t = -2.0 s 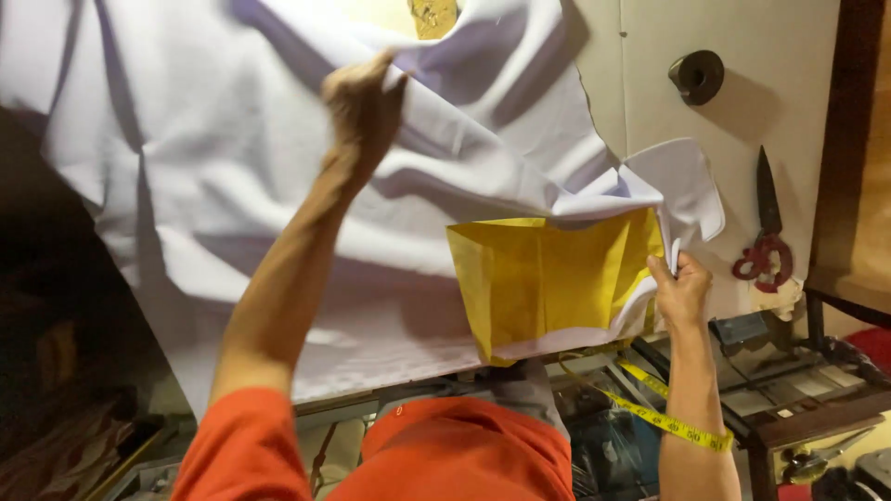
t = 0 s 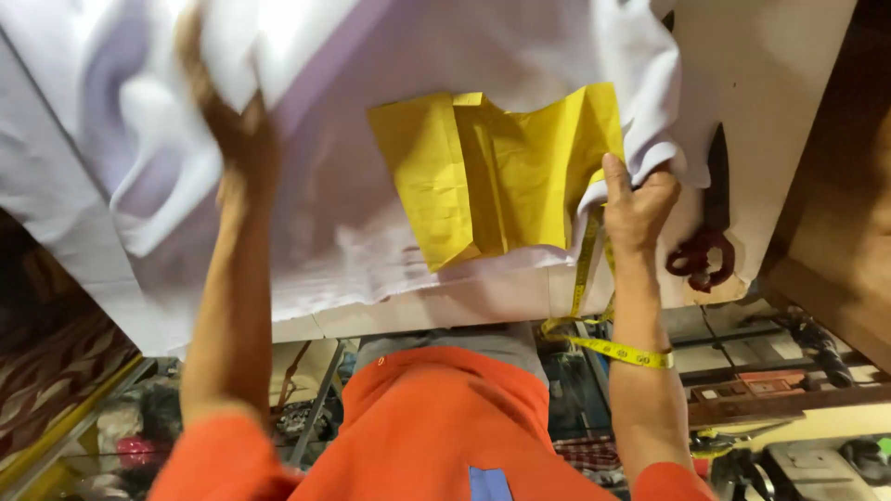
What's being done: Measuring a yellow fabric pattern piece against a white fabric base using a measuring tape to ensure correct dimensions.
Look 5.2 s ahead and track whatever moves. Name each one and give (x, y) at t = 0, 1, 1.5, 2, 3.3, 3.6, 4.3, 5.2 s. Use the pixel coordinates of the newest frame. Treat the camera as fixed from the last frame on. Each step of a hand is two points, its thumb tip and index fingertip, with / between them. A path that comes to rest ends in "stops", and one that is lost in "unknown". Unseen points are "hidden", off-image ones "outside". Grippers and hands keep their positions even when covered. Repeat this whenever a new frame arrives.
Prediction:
white fabric sheet: (327, 146) (336, 157) (291, 150) (276, 181) (279, 210) stops
yellow paper pattern piece: (501, 178) (490, 226) (474, 219) (474, 219) (447, 220) (451, 209) (451, 223) (456, 223)
yellow measuring tape: (613, 348) (603, 373) (579, 372) (614, 329) (550, 328) (556, 322) (581, 303) (605, 288)
right hand: (610, 154)/(623, 152) (625, 223)/(642, 246) (668, 175)/(713, 153) (616, 160)/(645, 115) (536, 265)/(543, 272) (552, 259)/(559, 266) (610, 206)/(620, 223) (628, 183)/(630, 187)

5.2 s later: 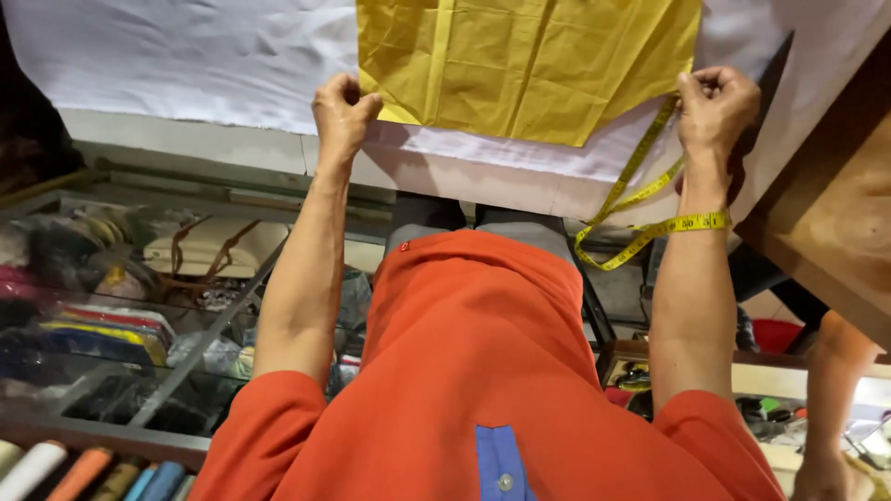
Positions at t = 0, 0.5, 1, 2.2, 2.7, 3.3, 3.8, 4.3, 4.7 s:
yellow paper pattern piece: (508, 56) (507, 63) (504, 59) (552, 26) (552, 26) (552, 26) (527, 35) (544, 58) (558, 56)
yellow measuring tape: (620, 188) (629, 206) (627, 188) (632, 109) (610, 37) (632, 74) (579, 57) (595, 55) (605, 88)
left hand: (377, 99)/(368, 102) (377, 98)/(358, 98) (370, 92)/(357, 96) (463, 118)/(463, 120) (436, 40)/(445, 24) (574, 113)/(568, 88) (379, 55)/(357, 44) (492, 101)/(510, 49) (490, 79)/(481, 41)
right hand: (686, 74)/(687, 78) (681, 77)/(695, 77) (678, 77)/(683, 84) (716, 100)/(720, 98) (704, 49)/(694, 40) (699, 60)/(662, 28) (678, 58)/(656, 35) (660, 34)/(652, 54) (649, 172)/(657, 129)

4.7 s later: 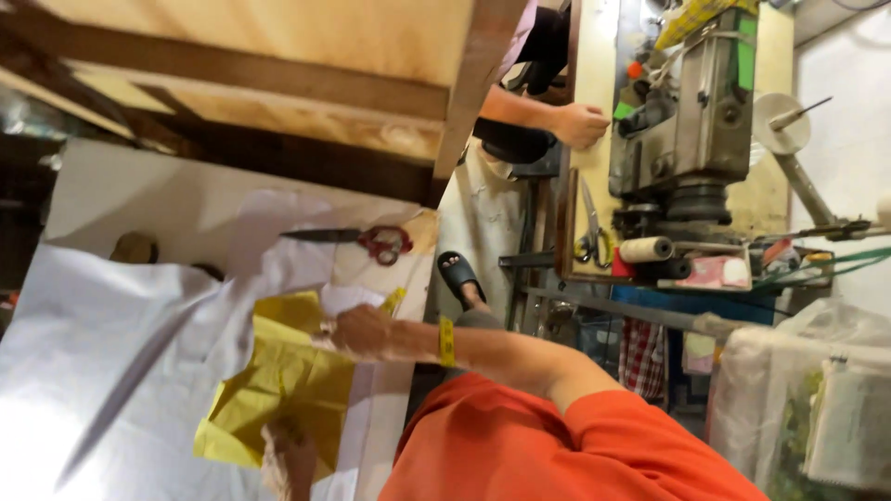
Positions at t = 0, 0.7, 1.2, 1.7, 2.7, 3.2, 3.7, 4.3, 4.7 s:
yellow paper pattern piece: (278, 390) (281, 386) (281, 386) (281, 386) (282, 390) (257, 427) stops
yellow measuring tape: (299, 355) (355, 338) (340, 356) (335, 359) (316, 359) (299, 410) (295, 390) (279, 368) (259, 369)
right hand: (339, 336)/(310, 336) (389, 317)/(392, 323) (386, 318)/(379, 325) (382, 325)/(373, 328) (291, 326)/(265, 333) (271, 344)/(262, 339) (260, 351)/(269, 326) (290, 307)/(269, 303) (261, 322)/(254, 305)

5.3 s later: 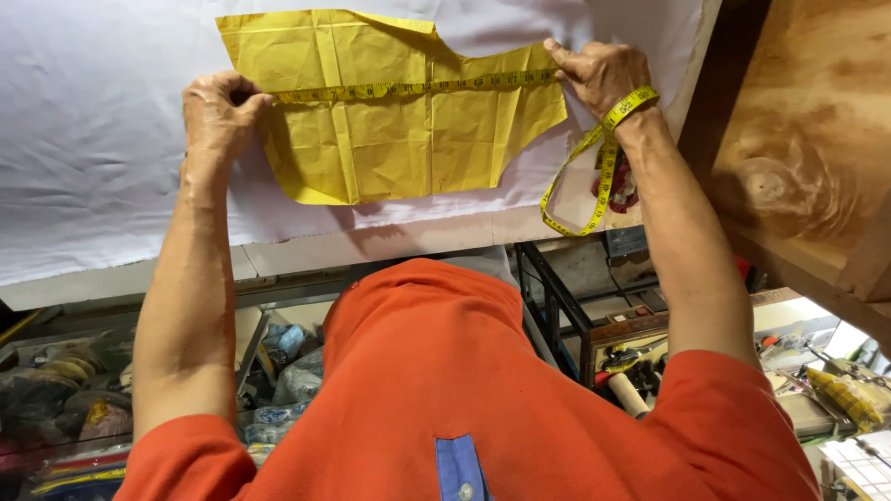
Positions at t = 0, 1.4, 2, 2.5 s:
yellow measuring tape: (466, 85) (462, 72) stops
left hand: (269, 97)/(263, 93) (236, 83)/(225, 91) (220, 81)/(216, 90) (204, 82)/(206, 89)
right hand: (548, 78)/(548, 42) (576, 57)/(553, 39) (571, 54)/(556, 40) (586, 59)/(557, 40)

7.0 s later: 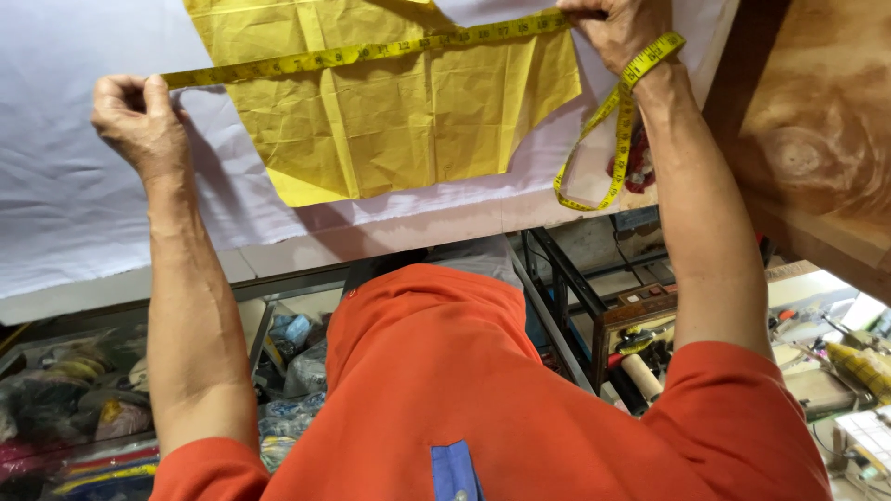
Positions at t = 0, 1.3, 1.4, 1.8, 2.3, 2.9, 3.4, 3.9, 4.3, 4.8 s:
yellow measuring tape: (452, 39) (427, 36) (425, 35) (425, 34) (430, 38) (435, 33) (436, 31) (505, 34) (837, 281) (624, 293)
left hand: (149, 77)/(148, 87) (216, 107)/(194, 72) (221, 110)/(199, 69) (209, 132)/(213, 68) (238, 120)/(217, 78) (267, 125)/(211, 72) (262, 125)/(209, 72) (251, 127)/(182, 69) (274, 136)/(219, 149) (273, 156)/(231, 160)
right hand: (560, 13)/outside (565, 5)/outside (561, 5)/outside (562, 5)/outside (571, 13)/outside (561, 12)/outside (560, 11)/outside (630, 40)/(641, 20) outside (600, 141)/(616, 150)

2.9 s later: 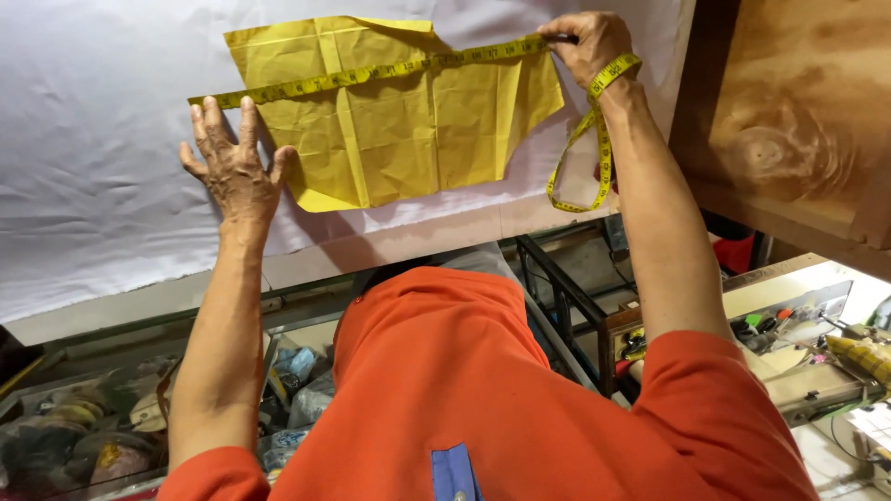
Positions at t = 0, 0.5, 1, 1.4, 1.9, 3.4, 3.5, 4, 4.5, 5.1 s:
yellow measuring tape: (439, 61) (439, 60) (500, 54) (805, 236) (623, 285) (439, 81) (440, 79) (434, 77) stops
left hand: (292, 145)/(247, 99) (287, 146)/(244, 100) (276, 149)/(223, 97) (298, 154)/(248, 168) (296, 173)/(259, 177) (214, 137)/(210, 138) (212, 139)/(210, 140) (211, 131)/(205, 135) (217, 118)/(213, 124) (220, 117)/(214, 118)
right hand: (544, 41)/(539, 26) (544, 41)/(539, 28) (604, 55)/(611, 38) outside (587, 147)/(602, 154) (553, 50)/(552, 51) (554, 45)/(546, 44) (550, 45)/(537, 37) (537, 43)/(559, 37) (539, 36)/(566, 36)

